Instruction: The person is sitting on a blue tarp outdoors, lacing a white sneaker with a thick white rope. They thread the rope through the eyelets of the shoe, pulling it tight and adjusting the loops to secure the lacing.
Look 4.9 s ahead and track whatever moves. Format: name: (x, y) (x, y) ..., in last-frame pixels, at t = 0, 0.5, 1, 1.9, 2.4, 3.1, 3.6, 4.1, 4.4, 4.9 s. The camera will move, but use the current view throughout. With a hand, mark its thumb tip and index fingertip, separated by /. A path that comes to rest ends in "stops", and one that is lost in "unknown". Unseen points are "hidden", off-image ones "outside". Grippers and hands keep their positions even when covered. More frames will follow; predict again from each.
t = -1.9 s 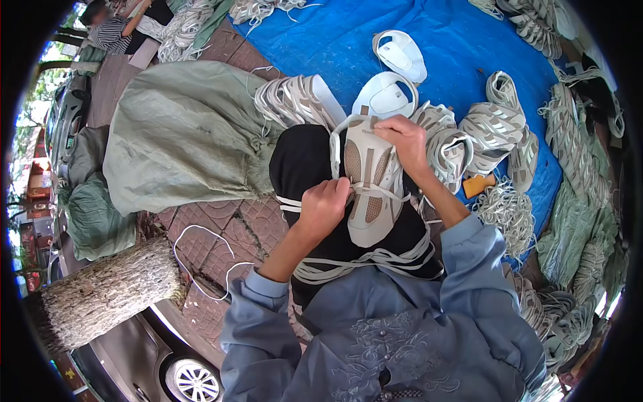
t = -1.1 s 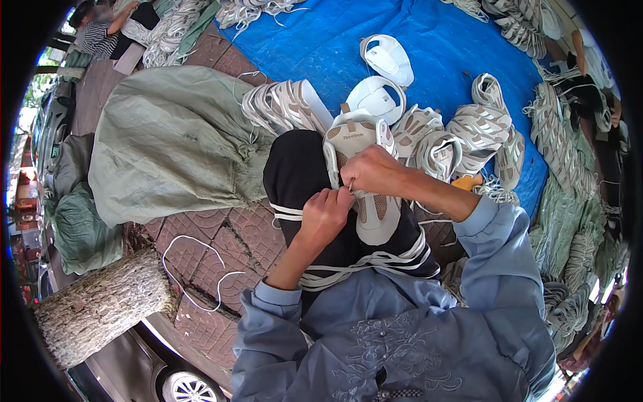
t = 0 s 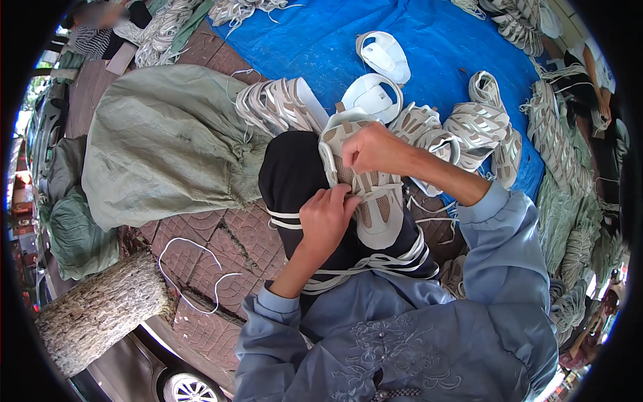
flat white shoelace: (366, 190) (371, 192) (344, 204) (396, 197) (386, 194) (373, 193) (378, 191) (380, 193) (377, 193) (374, 197)
left hand: (355, 197)/(345, 191) (342, 195)/(345, 188) (326, 196)/(328, 191) (341, 190)/(339, 188) (351, 186)/(354, 181) (365, 167)/(362, 169) (373, 176)/(377, 171) (374, 180)/(378, 170) (372, 185)/(376, 174) (375, 184)/(383, 176)
right hand: (357, 164)/(349, 167) (398, 122)/(394, 112) (380, 201)/(373, 186) unknown

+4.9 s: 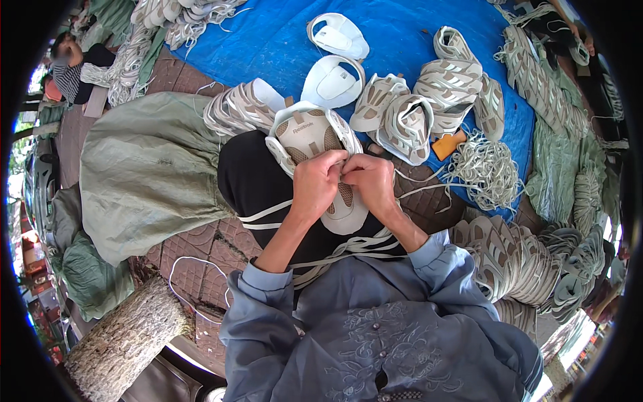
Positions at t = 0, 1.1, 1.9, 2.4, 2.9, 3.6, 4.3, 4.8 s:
beige and white sneaker upper: (323, 165) (323, 170) (324, 162) (323, 164) (319, 160) (316, 157) (314, 156) (316, 162)
flat white shoelace: (340, 179) (340, 181) (336, 174) (340, 172) (329, 180) (325, 173) (316, 173) (335, 170)
left hand: (338, 165)/(344, 155) (329, 165)/(337, 159) (336, 161)/(334, 162) (328, 168)/(328, 161) (318, 156)/(318, 145) (305, 150)/(309, 143) (250, 109)/(260, 101) (321, 204)/(325, 186)
right hand: (345, 179)/(347, 173) (349, 189)/(353, 175) (354, 168)/(356, 165) (345, 173)/(351, 165) (335, 160)/(340, 161) (326, 151)/(329, 147) (288, 113)/(278, 105) (319, 129)/(311, 118)

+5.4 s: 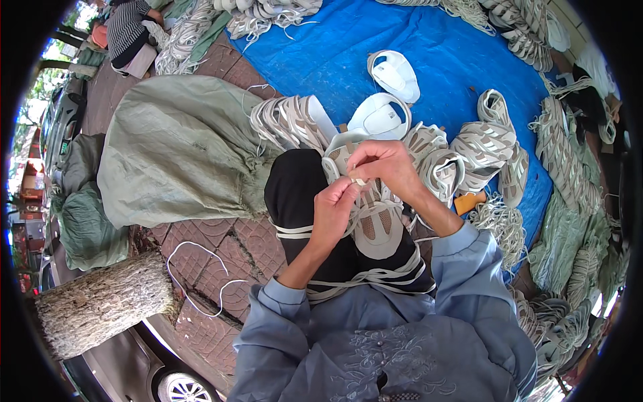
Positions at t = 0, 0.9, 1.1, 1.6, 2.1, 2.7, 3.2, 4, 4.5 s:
flat white shoelace: (368, 207) (361, 209) (365, 207) (362, 206) (356, 164) (365, 194) (362, 191) (363, 215) (364, 212)
left hand: (356, 187)/(363, 182) (329, 156)/(341, 152) (338, 149)/(350, 143) (329, 135)/(339, 133) (252, 36)/(251, 36) (361, 273)/(372, 256) (349, 243)/(341, 224) (330, 222)/(338, 207) (309, 228)/(307, 215)
right hand: (355, 174)/(353, 170) (347, 157)/(346, 150) (344, 147)/(344, 144) (346, 151)/(331, 123) (356, 171)/(352, 176) (358, 49)/(355, 64) (389, 21)/(384, 34) (386, 50)/(381, 65) (392, 17)/(384, 33)

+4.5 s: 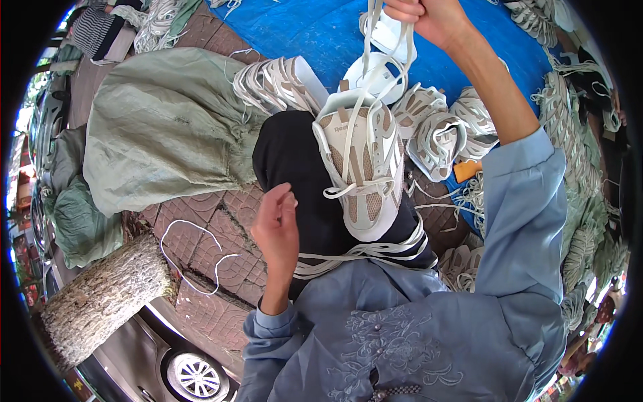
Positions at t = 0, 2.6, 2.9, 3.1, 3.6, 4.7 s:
flat white shoelace: (358, 183) (367, 174) (351, 179) (359, 177) (335, 172) (333, 188)
left hand: (297, 201)/(295, 187) (83, 245)/(92, 243) (250, 176)/(262, 170) (295, 164)/(305, 156) (308, 159)/(309, 141) (296, 162)/(301, 154)

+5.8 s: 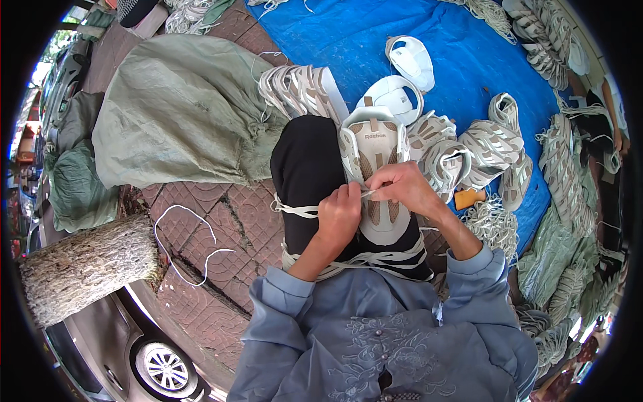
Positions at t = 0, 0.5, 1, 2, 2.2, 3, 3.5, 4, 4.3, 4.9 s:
beige and white sneaker upper: (378, 176) (386, 178) (379, 176) (380, 173) (380, 173) (375, 173) (372, 171) (367, 171) stops
flat white shoelace: (366, 194) (375, 194) (372, 189) (367, 194) (374, 188) (375, 184) (390, 183) (386, 187) stops
left hand: (353, 195)/(353, 195) (363, 197)/(365, 186) (351, 193)/(352, 184) (364, 194)/(355, 185) (375, 188)/(363, 183) (365, 138)/(368, 143) (389, 159)/(385, 159) (393, 167)/(393, 174) (391, 173)/(387, 180) (388, 172)/(389, 177)
right hand: (377, 196)/(375, 192) (382, 197)/(381, 195) (378, 187)/(380, 189) (373, 180)/(376, 177) (378, 180)/(380, 175) (392, 189)/(399, 194) (400, 183)/(403, 182) (394, 188)/(399, 185) (395, 191)/(401, 187) (396, 185)/(398, 185)

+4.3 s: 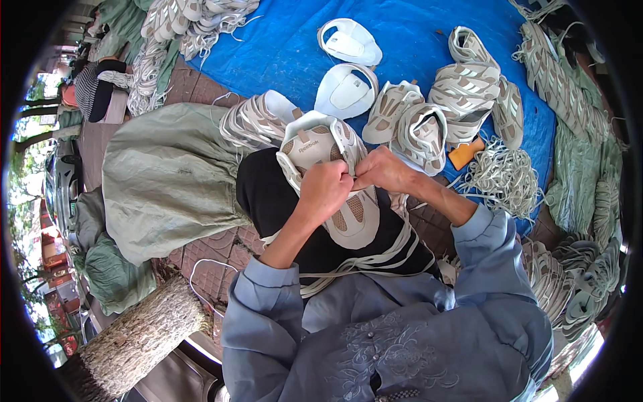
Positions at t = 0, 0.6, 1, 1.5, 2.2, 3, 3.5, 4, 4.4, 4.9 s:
beige and white sneaker upper: (332, 179) (330, 180) (332, 179) (330, 180) (334, 180) (349, 171) (349, 171) (348, 171) (344, 174) (343, 173)
flat white shoelace: (353, 187) (350, 191) (351, 190) (354, 187) (340, 189) (333, 174) (321, 174) (333, 174) (340, 173) (322, 179)
left hand: (345, 176)/(346, 183) (343, 176)/(347, 180) (346, 171)/(344, 174) (338, 183)/(339, 175) (315, 166)/(315, 163) (273, 153)/(278, 147) (121, 281)/(121, 276) (325, 200)/(319, 187) (325, 182)/(325, 179) (288, 191)/(289, 191)
right hand: (360, 190)/(366, 182) (357, 185)/(362, 183) (358, 181)/(358, 169) (359, 176)/(352, 164) (360, 175)/(353, 163) (372, 134)/(369, 141) (492, 35)/(495, 41) (354, 158)/(343, 157) (347, 152)/(338, 154) (349, 154)/(341, 156)

